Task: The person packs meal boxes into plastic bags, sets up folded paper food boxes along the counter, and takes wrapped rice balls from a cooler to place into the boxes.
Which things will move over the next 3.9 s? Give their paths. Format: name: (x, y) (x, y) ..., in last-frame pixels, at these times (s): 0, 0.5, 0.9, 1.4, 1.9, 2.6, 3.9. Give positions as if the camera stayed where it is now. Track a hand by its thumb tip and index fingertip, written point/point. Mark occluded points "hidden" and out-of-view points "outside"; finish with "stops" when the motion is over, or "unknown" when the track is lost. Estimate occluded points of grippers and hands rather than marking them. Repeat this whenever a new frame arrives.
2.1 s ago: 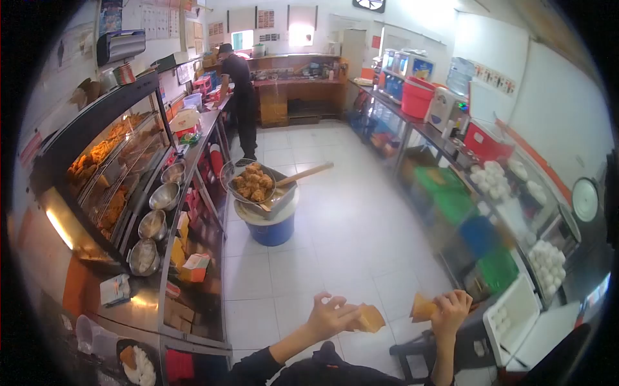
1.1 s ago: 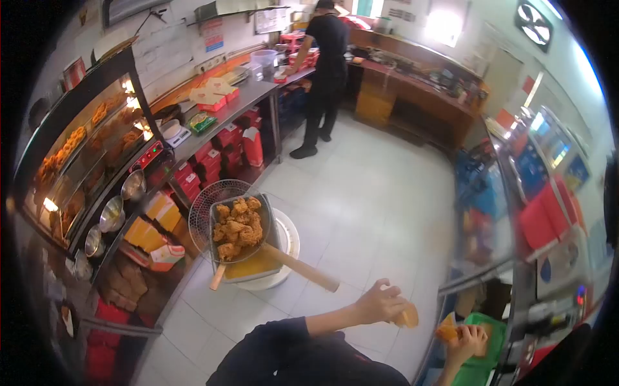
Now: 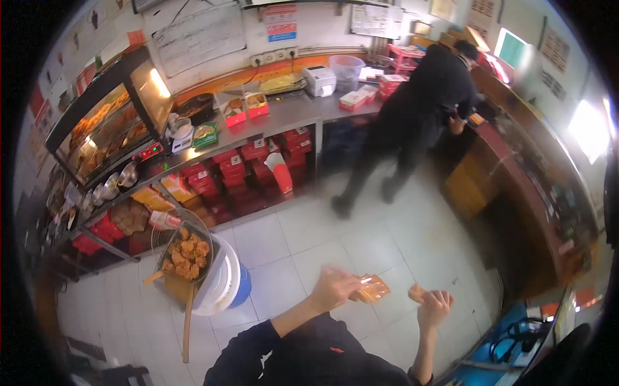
bunch of orange sauce packets: (370, 289) (318, 179) (295, 115) (292, 95) (287, 97) stops
bunch of orange sauce packets: (417, 293) (348, 162) (301, 99) (289, 90) stops
left hand: (353, 292)/(359, 289) (304, 175)/(309, 170) (287, 109)/(288, 108) (284, 91)/(286, 90) (284, 90)/(284, 85) (295, 208)/(301, 211) (378, 203)/(379, 206)
right hand: (430, 299)/(427, 297) (357, 151)/(355, 150) (308, 91)/(305, 91) (289, 82)/(288, 83) (292, 83)/(291, 81) (324, 192)/(326, 198) (410, 226)/(410, 229)

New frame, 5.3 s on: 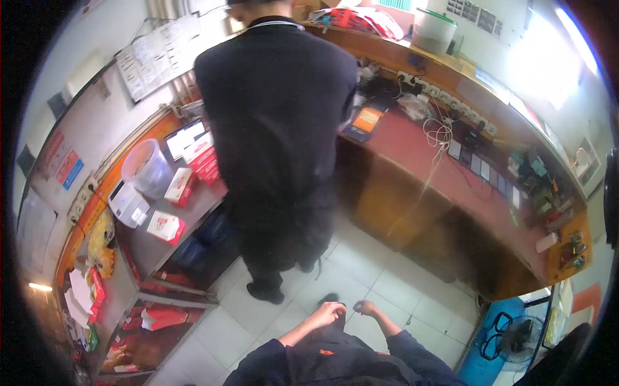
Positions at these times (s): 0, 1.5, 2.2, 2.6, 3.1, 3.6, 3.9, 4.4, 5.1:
clear plastic bag: hidden (329, 103) (364, 99) (369, 70) (370, 72) (354, 85) (308, 95) (260, 122) (239, 155)
left hand: (335, 316)/(345, 311) (351, 136)/(349, 136) (334, 115)/(328, 110) (344, 87)/(342, 84) (350, 100)/(346, 93) (329, 105)/(333, 105) (282, 110)/(281, 105) (243, 123)/(244, 123) (234, 142)/(236, 141)
right hand: (354, 311)/(353, 308) (328, 106)/(328, 104) (363, 52)/(362, 57) (375, 42)/(375, 40) (365, 61)/(363, 54) (363, 71)/(357, 61) (328, 73)/(319, 64) (266, 84)/(261, 79) (239, 143)/(234, 142)

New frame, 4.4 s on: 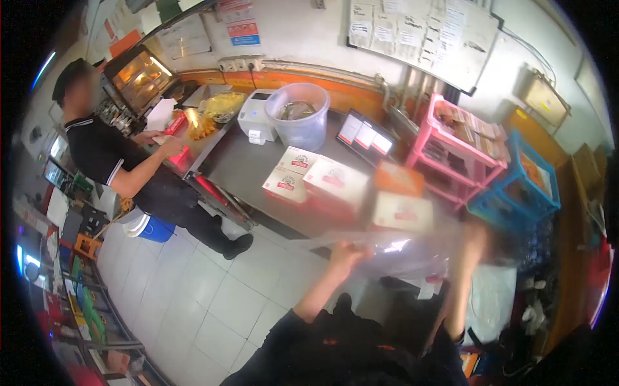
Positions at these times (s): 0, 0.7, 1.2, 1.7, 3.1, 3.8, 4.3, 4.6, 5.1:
clear plastic bag: (401, 253) (330, 250) (302, 253) (352, 301) outside outside outside outside (477, 374)
left hand: (367, 248)/(369, 246) (326, 251)/(331, 253) (279, 254)/(276, 255) (312, 308)/(324, 296) outside/(455, 384) outside outside outside (368, 203)/(366, 205)
right hand: (460, 238)/(467, 226) (331, 257)/(332, 247) (414, 240)/(417, 236) (387, 302)/(392, 293) outside outside outside outside (451, 241)/(438, 234)

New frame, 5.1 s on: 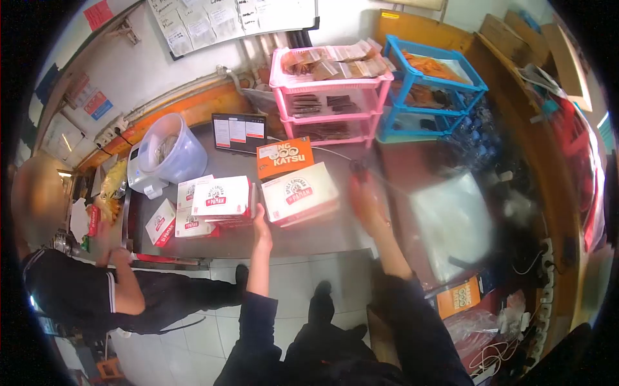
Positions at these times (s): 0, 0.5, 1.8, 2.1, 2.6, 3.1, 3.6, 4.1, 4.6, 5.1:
clear plastic bag: (471, 330) (471, 330) (458, 352) (451, 357) (465, 363) (440, 353) (447, 352) (447, 352) (447, 352) (435, 358)
stack of red and white meal boxes: (300, 194) (337, 237) (481, 333) (489, 339) stops
stack of red and white meal boxes: (224, 200) (224, 200) (224, 200) (224, 200) (224, 200) (224, 200) (224, 200) (237, 199) (373, 312) (460, 369)
left hand: (257, 203)/(263, 202) (288, 214)/(308, 214) (446, 358)/(450, 344) (441, 370)/(441, 356) (434, 371)/(437, 358) (425, 372)/(417, 363) (191, 226)/(197, 220) (221, 224)/(221, 214) (331, 286)/(339, 272) (463, 343)/(460, 343)
right hand: (369, 190)/(353, 189) (384, 238)/(370, 232) (466, 352)/(466, 349) (480, 372)/(482, 367) (492, 369)/(494, 365) (453, 349)/(457, 333) (352, 276)/(346, 263) (265, 185)/(263, 193) (408, 310)/(391, 296) (464, 385)/(458, 376)

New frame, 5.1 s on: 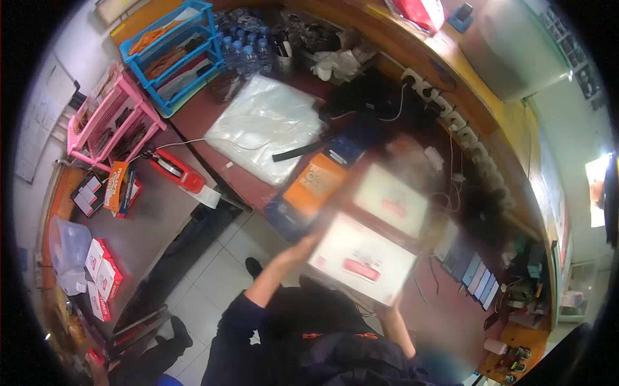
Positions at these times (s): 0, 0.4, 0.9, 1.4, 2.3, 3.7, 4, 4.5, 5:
clear plastic bag: (330, 262) (342, 268) (348, 267) (355, 266) (353, 269) (392, 208) (392, 225) (409, 261) (390, 247)
stack of red and white meal boxes: (391, 202) (391, 202) (391, 202) (391, 202) (391, 202) (394, 212) (388, 214) (388, 225) (369, 233)
stack of red and white meal boxes: (362, 260) (355, 242) (359, 243) (359, 243) (359, 243) (370, 251) (361, 253) (361, 269) (340, 269)
single red and white meal box: hidden hidden hidden hidden (411, 279) (413, 264) stops
left hand: (330, 230)/(340, 231) (308, 250)/(307, 243) (349, 288)/(352, 274) (310, 251)/(308, 249) (329, 225)/(335, 209) (397, 241)/(395, 215) (372, 307)/(383, 297) (378, 321)/(393, 316) (419, 202)/(413, 193)
right hand: (398, 274)/(382, 266) (369, 267)/(372, 255) (367, 281)/(365, 269) (396, 293)/(392, 289) (406, 286)/(433, 250) (427, 174)/(428, 161) (422, 163)/(424, 154) (432, 176)/(427, 172) (429, 175)/(417, 170)

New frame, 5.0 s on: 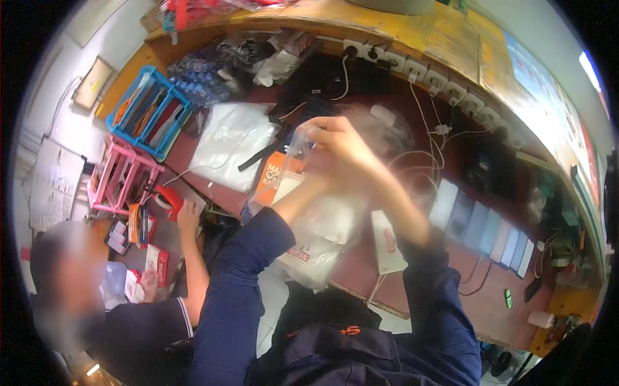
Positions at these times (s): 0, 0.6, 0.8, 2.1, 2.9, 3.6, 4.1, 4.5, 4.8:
clear plastic bag: (314, 222) (307, 212) (302, 207) (318, 179) (304, 158) stops
stack of red and white meal boxes: (324, 214) (316, 205) (302, 215) (337, 148) stops
stack of red and white meal boxes: (305, 256) (290, 249) (286, 254) (320, 195) stops
clear plastic bag: hidden hidden hidden (234, 144) (234, 144) (185, 142) (232, 214) (223, 262) (218, 271)
left hand: (362, 168)/(358, 160) (353, 195)/(353, 184) (283, 256)/(301, 215) (241, 166)/(227, 121) (171, 262)/(173, 257) (154, 198)/(159, 184) (148, 277)/(148, 270) (189, 293)/(191, 290) (194, 297)/(200, 295)
right hand: (308, 134)/(299, 135) (336, 119)/(328, 109) (326, 153)/(325, 118) (325, 140)/(331, 115) (218, 154)/(219, 151) (86, 165)/(78, 159) (205, 163)/(200, 164) (193, 298)/(197, 293) (200, 297)/(202, 294)

